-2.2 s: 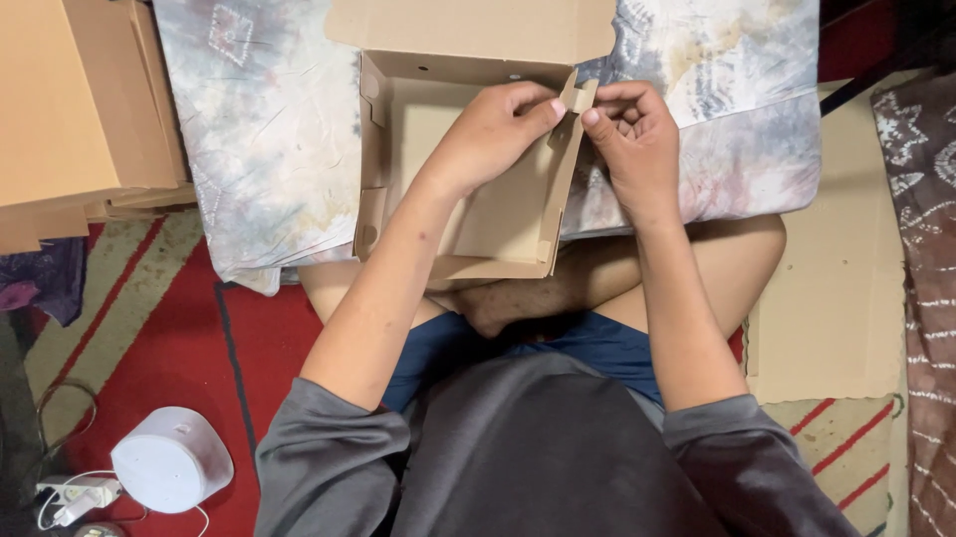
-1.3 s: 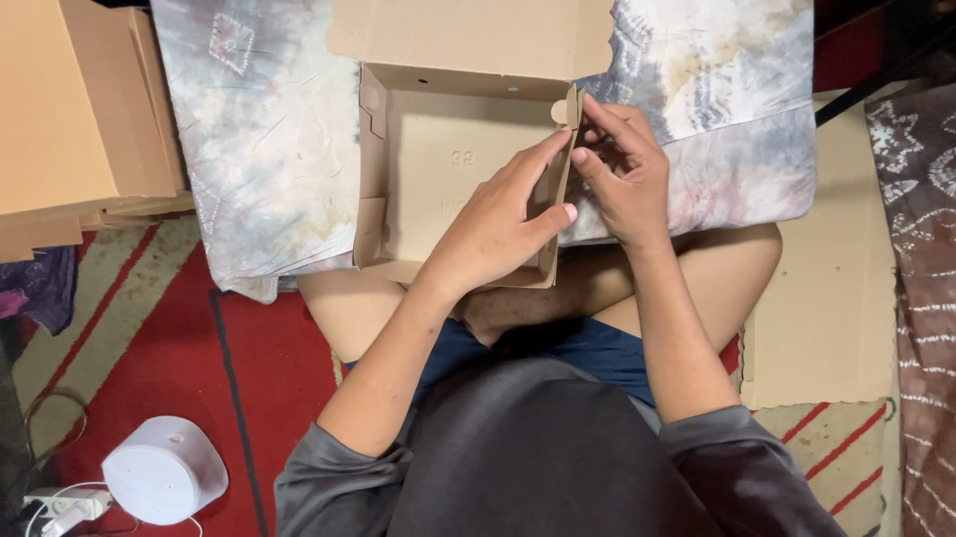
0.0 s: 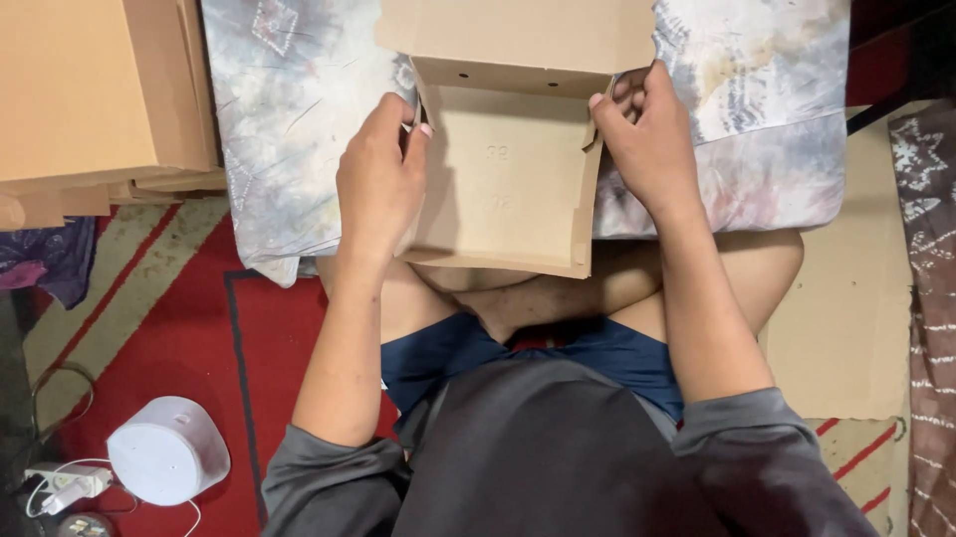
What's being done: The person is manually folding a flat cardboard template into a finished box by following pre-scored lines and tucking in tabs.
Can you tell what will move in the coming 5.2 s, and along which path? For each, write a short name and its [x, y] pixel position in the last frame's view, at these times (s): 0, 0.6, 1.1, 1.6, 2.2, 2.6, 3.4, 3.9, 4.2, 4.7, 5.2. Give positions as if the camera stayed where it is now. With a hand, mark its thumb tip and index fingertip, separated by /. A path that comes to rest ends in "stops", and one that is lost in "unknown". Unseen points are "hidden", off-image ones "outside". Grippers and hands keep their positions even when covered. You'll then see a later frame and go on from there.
brown cardboard box with scalloped lid: [508, 116] [516, 122] [514, 124] [517, 120] [518, 120] [522, 135] [521, 141] [519, 127] [523, 128] [515, 129] [514, 130]
left hand: [422, 133]/[409, 132] [412, 126]/[406, 142] [414, 124]/[414, 141] [410, 125]/[410, 146] [409, 123]/[408, 145] [427, 140]/[412, 175] [427, 261]/[413, 288] [431, 113]/[403, 153] [416, 107]/[413, 131] [416, 119]/[393, 166] [436, 254]/[414, 289]
right hand: [601, 104]/[615, 97] [612, 93]/[636, 118] [615, 96]/[629, 121] [624, 105]/[641, 130] [619, 88]/[646, 123] [602, 109]/[646, 144] [602, 257]/[630, 286] [606, 102]/[642, 123] [630, 96]/[649, 122] [600, 150]/[671, 128] [603, 250]/[626, 273]

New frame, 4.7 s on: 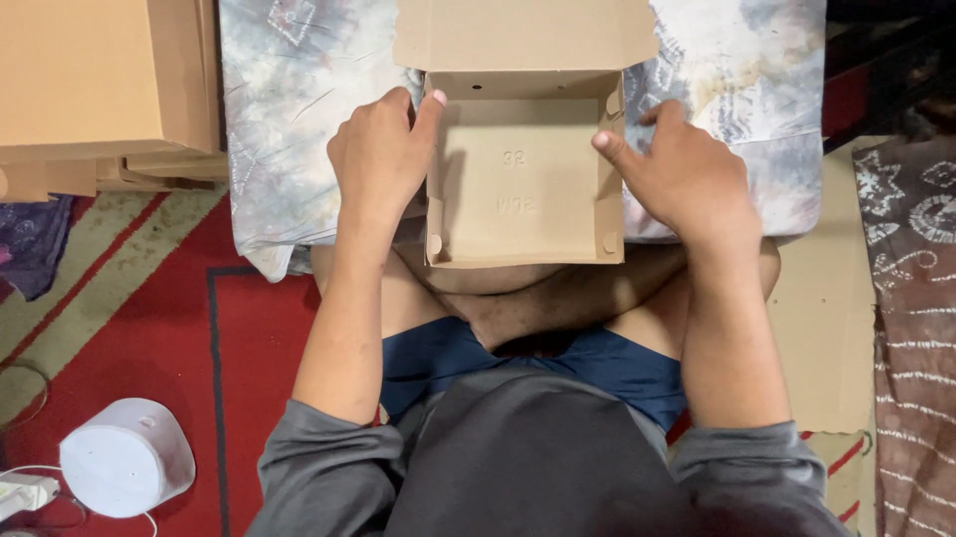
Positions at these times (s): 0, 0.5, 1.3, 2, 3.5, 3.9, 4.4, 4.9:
brown cardboard box with scalloped lid: [524, 113] [522, 116] [530, 118] [504, 137] [566, 120] [550, 125] [563, 144] [612, 137]
left hand: [433, 96]/[406, 143] [442, 231]/[419, 266] [432, 109]/[425, 136] [449, 191]/[428, 241] [500, 258]/[486, 206] [383, 213]/[380, 189] [388, 208]/[384, 173] [408, 223]/[401, 181]
right hand: [602, 136]/[663, 122] [601, 234]/[620, 259] [628, 116]/[634, 136] [640, 214]/[652, 194] [568, 211]/[574, 184] [618, 215]/[627, 216] [656, 248]/[634, 227] [710, 250]/[678, 220]

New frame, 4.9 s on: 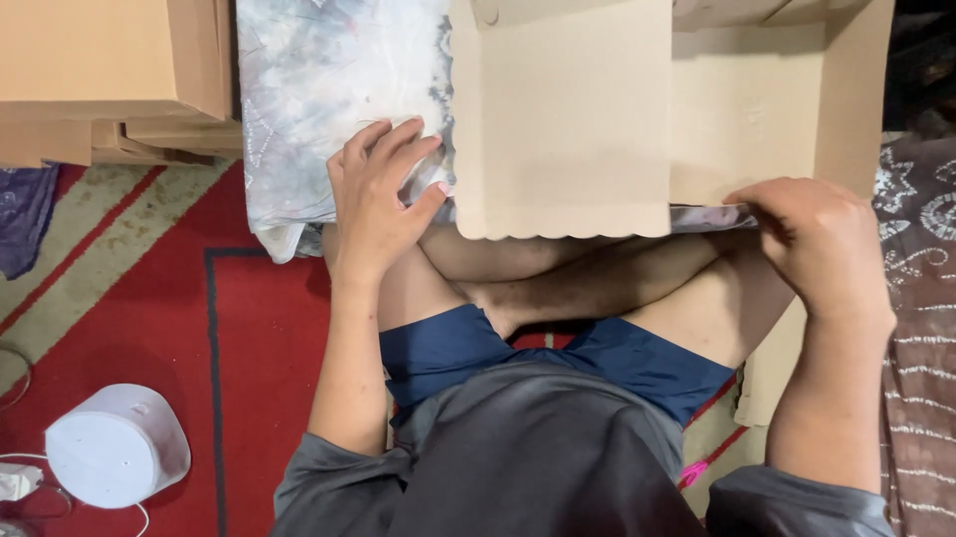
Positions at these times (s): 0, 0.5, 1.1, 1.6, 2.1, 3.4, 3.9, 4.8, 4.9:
brown cardboard box with scalloped lid: [669, 104] [684, 110] [677, 109] [677, 116] [672, 119] [686, 117] [682, 117] [678, 112] [676, 111]
left hand: [444, 189]/[438, 143] [454, 196]/[447, 156] [507, 206]/[481, 138] [515, 215]/[479, 132] [492, 233]/[495, 213] [503, 227]/[504, 222] [501, 218]/[504, 211] [494, 213]/[496, 217] [490, 214]/[494, 219]
right hand: [768, 230]/[737, 196] [540, 205]/[515, 145] [538, 182]/[516, 126] [512, 200]/[515, 135] [512, 194]/[513, 135] [530, 193]/[526, 192] [534, 196]/[525, 193] [530, 214]/[533, 209] [520, 207]/[529, 208]

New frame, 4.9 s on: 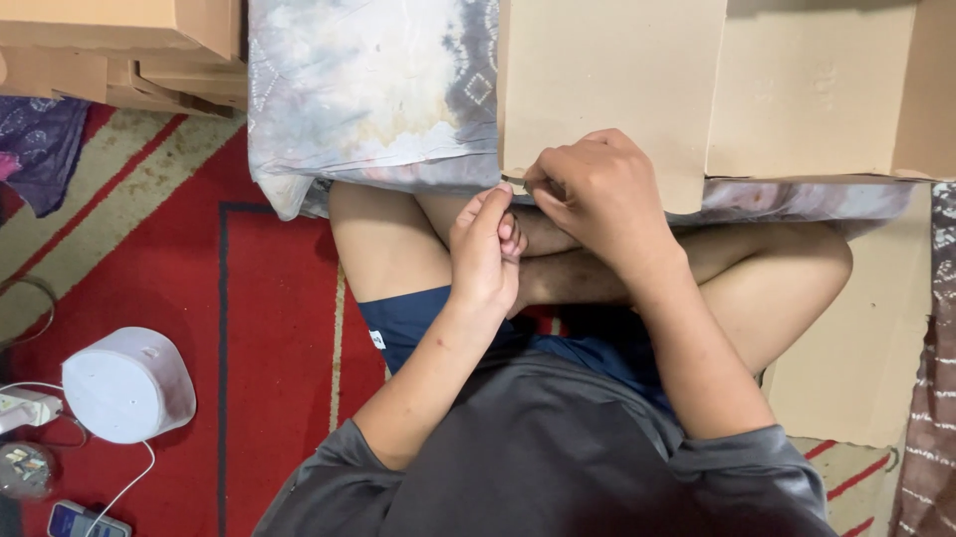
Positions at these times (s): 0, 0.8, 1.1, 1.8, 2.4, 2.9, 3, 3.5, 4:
brown cardboard box with scalloped lid: [720, 87] [736, 89] [734, 94] [736, 102] [729, 98] [734, 96] [734, 95] [757, 98] [769, 93]
left hand: [505, 187]/[508, 194] [536, 201]/[531, 206] [495, 222]/[492, 191] [534, 170]/[532, 179] [535, 175]/[533, 192] [541, 171]/[541, 182] [539, 176]/[541, 187] [531, 192]/[535, 183] [549, 189]/[555, 196]
right hand: [537, 182]/[546, 183] [563, 185]/[560, 180] [551, 216]/[556, 182] [560, 195]/[556, 187] [552, 208]/[553, 192] [556, 195]/[565, 193] [554, 198]/[563, 194] [633, 201]/[633, 170] [698, 236]/[711, 178]

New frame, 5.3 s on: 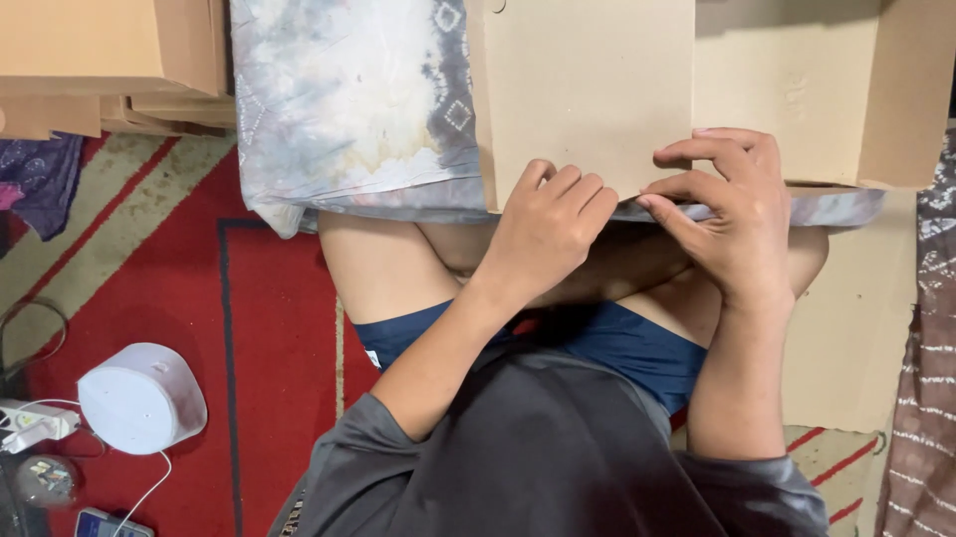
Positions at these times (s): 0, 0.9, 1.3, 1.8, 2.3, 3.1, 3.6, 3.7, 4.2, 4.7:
brown cardboard box with scalloped lid: [698, 92] [698, 87] [698, 90] [696, 89] [697, 96] [688, 92] [640, 62] [641, 54] [592, 34] [563, 37]
left hand: [602, 201]/[604, 200] [518, 203]/[525, 205] [556, 201]/[555, 203] [626, 190]/[627, 191] [543, 196]/[552, 183] [505, 203]/[509, 206] [500, 215]/[500, 222] [532, 233]/[521, 216] [401, 77]/[366, 25] [407, 103]/[405, 96]
right hand: [643, 199]/[653, 197] [642, 204]/[651, 198] [642, 200]/[654, 195] [644, 204]/[649, 198] [643, 204]/[650, 196] [619, 199]/[659, 160] [668, 140]/[776, 102] [681, 149]/[719, 93] [684, 95]/[688, 79] [645, 74]/outside

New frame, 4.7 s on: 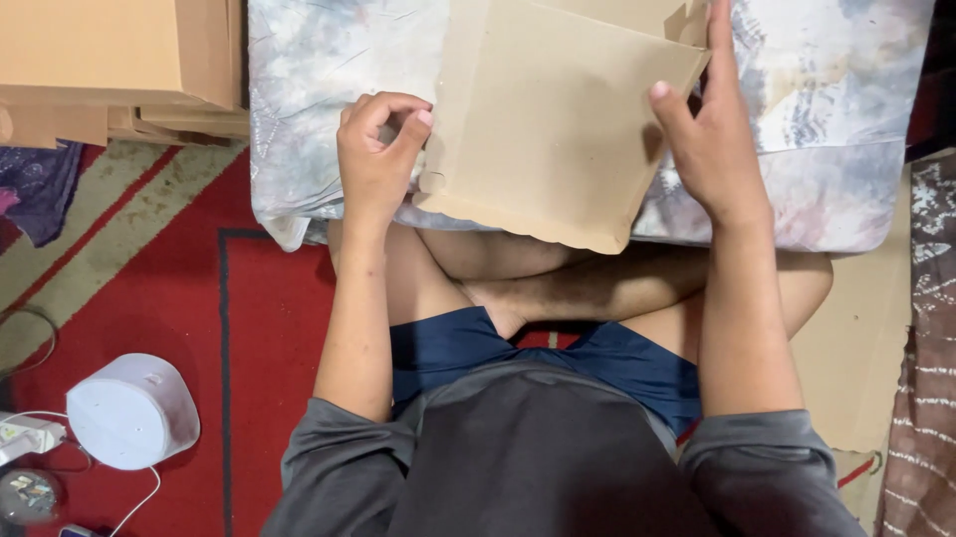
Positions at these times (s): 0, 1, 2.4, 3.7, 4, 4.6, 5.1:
brown cardboard box with scalloped lid: [583, 60] [533, 73] [497, 93] [482, 104] [481, 105] [485, 108] [476, 105]
left hand: [430, 119]/[429, 112] [470, 198]/[460, 206] [461, 164]/[450, 140] [619, 215]/[626, 187] [623, 215]/[630, 192] [625, 209]/[635, 184] [602, 232]/[611, 216]
right hand: [660, 96]/outside [700, 90]/[681, 39] [679, 189]/[669, 158] [644, 183]/[660, 181] stops

